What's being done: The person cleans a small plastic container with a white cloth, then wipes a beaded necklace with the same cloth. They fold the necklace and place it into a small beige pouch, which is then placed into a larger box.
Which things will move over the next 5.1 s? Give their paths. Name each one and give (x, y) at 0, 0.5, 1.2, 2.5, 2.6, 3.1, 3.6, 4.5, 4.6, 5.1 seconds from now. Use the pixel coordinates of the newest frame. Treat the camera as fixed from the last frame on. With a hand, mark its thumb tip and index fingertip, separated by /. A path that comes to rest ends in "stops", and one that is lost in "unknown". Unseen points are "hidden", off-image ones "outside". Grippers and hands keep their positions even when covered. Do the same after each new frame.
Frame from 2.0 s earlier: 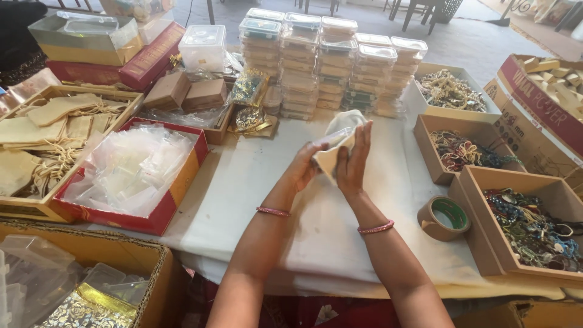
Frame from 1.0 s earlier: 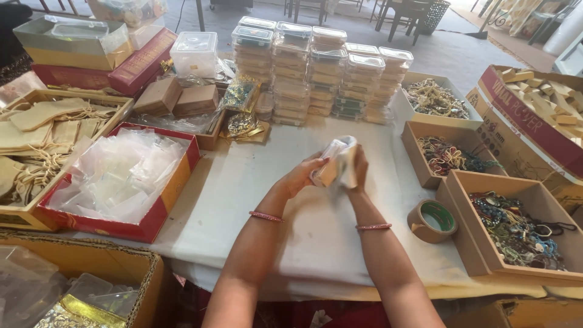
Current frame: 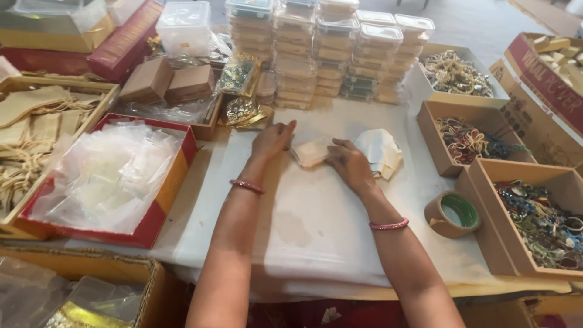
small clear plastic container: (312, 152) (429, 82) (425, 74) (390, 79) stops
dark beaded necklace: hidden hidden hidden hidden (470, 148) (490, 150) (475, 151) (488, 118) (494, 107) (423, 84)
green beaded necklace with pendant: hidden hidden hidden hidden (467, 132) (488, 133) (469, 130) (478, 108) (489, 96) (422, 80)
left hand: (294, 123)/(288, 135) (308, 137)/(305, 136) (309, 141)/(308, 141) (270, 150)/(270, 148) (270, 150)/(270, 148) (270, 151)/(271, 148) (269, 150)/(269, 148) (269, 145)/(270, 144) (269, 141)/(270, 138) (313, 111)/(306, 110)
right hand: (328, 162)/(330, 149) (441, 109)/(443, 104) (439, 107)/(434, 103) (463, 153)/(466, 149) (471, 136)/(470, 136) (499, 135)/(502, 134) (483, 147)/(482, 142) (505, 109)/(503, 105) (526, 85)/(523, 82) (447, 70)/(446, 60)

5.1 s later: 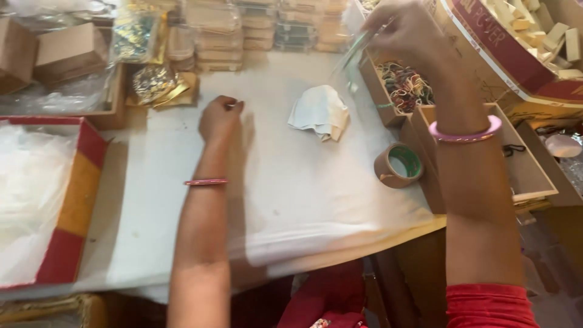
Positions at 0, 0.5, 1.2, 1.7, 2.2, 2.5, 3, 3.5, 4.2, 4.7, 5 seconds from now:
white cloth: (320, 112) (320, 112) (320, 112) (320, 112) (302, 136) (297, 128) (268, 140) (314, 173) (279, 141) (309, 127) (311, 140)
dark beaded necklace: (349, 59) (296, 152) (263, 155) (259, 153) (256, 154) (248, 155) (239, 152) (238, 151) (268, 158) (260, 132) (266, 144)
green beaded necklace with pendant: (353, 64) (308, 155) (305, 161) (323, 169) (347, 153) stops
left hand: (241, 103)/(233, 102) (291, 160)/(286, 147) (254, 143)/(250, 140) (247, 142)/(247, 136) (252, 135)/(254, 130) (227, 136)/(229, 133) (214, 138)/(214, 135) (228, 142)/(225, 137) (269, 148)/(270, 127) (218, 135)/(222, 134) (226, 141)/(224, 140)
right hand: (369, 42)/(365, 32) (334, 152)/(333, 140) (343, 156)/(337, 149) (357, 130)/(350, 131) (273, 143)/(278, 121) (292, 133)/(286, 127) (270, 157)/(261, 146) (303, 163)/(305, 161) (274, 143)/(276, 141) (304, 120)/(307, 123) (300, 135)/(308, 132)

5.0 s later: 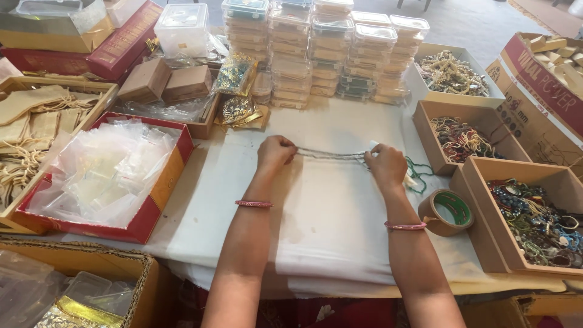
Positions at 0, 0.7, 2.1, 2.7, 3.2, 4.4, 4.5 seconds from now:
white cloth: (373, 153) (364, 154) (345, 143) (310, 147) (348, 127) (345, 143) (353, 144)
dark beaded necklace: (330, 154) (329, 161) (318, 157) (337, 157) (320, 157) stops
left hand: (294, 144)/(292, 144) (305, 161)/(304, 159) (290, 157)/(287, 153) (291, 151)/(287, 148) (297, 154)/(287, 154) (281, 150)/(276, 147) (283, 151)/(276, 148)
right hand: (366, 151)/(374, 149) (365, 159)/(356, 158) (346, 155)/(348, 152) (300, 177)/(301, 153) (346, 145)/(344, 131) (353, 157)/(341, 151) (356, 157)/(350, 152)

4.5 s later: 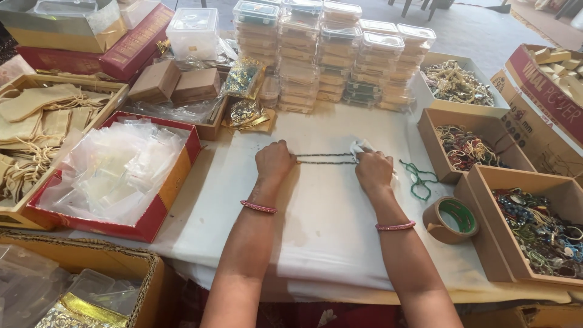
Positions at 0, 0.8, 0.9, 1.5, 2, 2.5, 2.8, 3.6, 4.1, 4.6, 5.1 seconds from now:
white cloth: (361, 149) (359, 149) (334, 145) (362, 150) (344, 148) (319, 152) (349, 157) (359, 148) (337, 148) (312, 149) (360, 147)
left hand: (291, 154)/(284, 151) (289, 153)/(284, 150) (299, 154)/(292, 149) (288, 156)/(281, 150) (299, 156)/(292, 154) (306, 157)/(300, 153) (291, 158)/(286, 156) (290, 156)/(283, 150) (291, 155)/(285, 151) (298, 157)/(289, 151) (291, 155)/(286, 151)
right hand: (363, 163)/(357, 158) (361, 162)/(360, 160) (345, 159)/(337, 150) (366, 162)/(363, 161) (349, 162)/(339, 155) (330, 167)/(318, 161) (355, 162)/(351, 162) (363, 161)/(359, 158) (342, 164)/(331, 154) (319, 164)/(313, 151) (358, 160)/(353, 154)

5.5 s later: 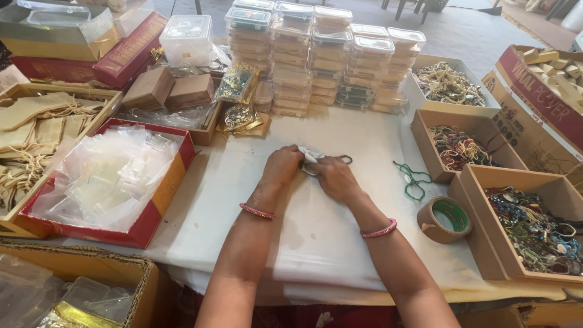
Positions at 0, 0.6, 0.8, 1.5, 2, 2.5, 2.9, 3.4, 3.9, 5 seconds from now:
white cloth: (311, 156) (344, 139) (309, 154) (332, 143) (334, 154) (309, 154) (356, 148) (308, 152) (344, 131) (321, 153)
dark beaded necklace: (319, 163) (319, 165) (318, 164) (317, 167) (317, 165) (295, 163) (318, 161) (311, 161) (319, 161) (310, 162)
left hand: (299, 162)/(302, 162) (293, 158)/(287, 153) (297, 161)/(291, 155) (287, 155)/(287, 145) (300, 167)/(295, 164) (281, 154)/(277, 150) (284, 155)/(284, 154) (283, 156)/(282, 155) (293, 160)/(285, 158) (295, 162)/(287, 159)
right hand: (320, 171)/(309, 163) (344, 154)/(341, 145) (321, 168)/(307, 159) (340, 159)/(332, 150) (345, 166)/(340, 166) (326, 173)/(306, 163) (357, 158)/(353, 156) (317, 171)/(301, 162) (347, 147)/(342, 138) (302, 174)/(305, 154)

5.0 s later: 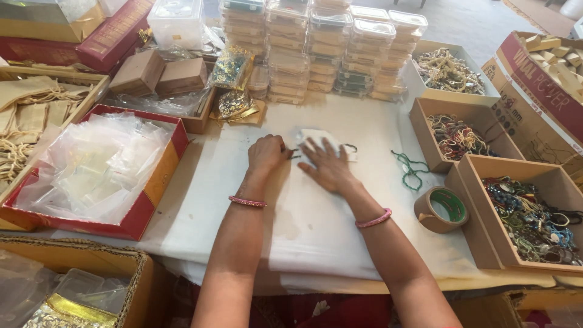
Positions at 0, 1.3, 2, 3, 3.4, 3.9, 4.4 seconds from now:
white cloth: (319, 143) (347, 135) (355, 125) (343, 123) (348, 123) (335, 127) (354, 123)
dark beaded necklace: (307, 152) (312, 142) (309, 129) (314, 144) (316, 141) (322, 156) (320, 138)
left hand: (292, 152)/(283, 149) (288, 133)/(285, 129) (286, 116)/(287, 125) (294, 122)/(290, 120) (306, 126)/(301, 132) (324, 146)/(319, 143) (290, 122)/(284, 123)
right hand: (299, 164)/(302, 144) (350, 143)/(345, 126) (356, 132)/(351, 117) (345, 132)/(339, 120) (349, 132)/(343, 119) (332, 140)/(327, 124) (355, 132)/(350, 118)

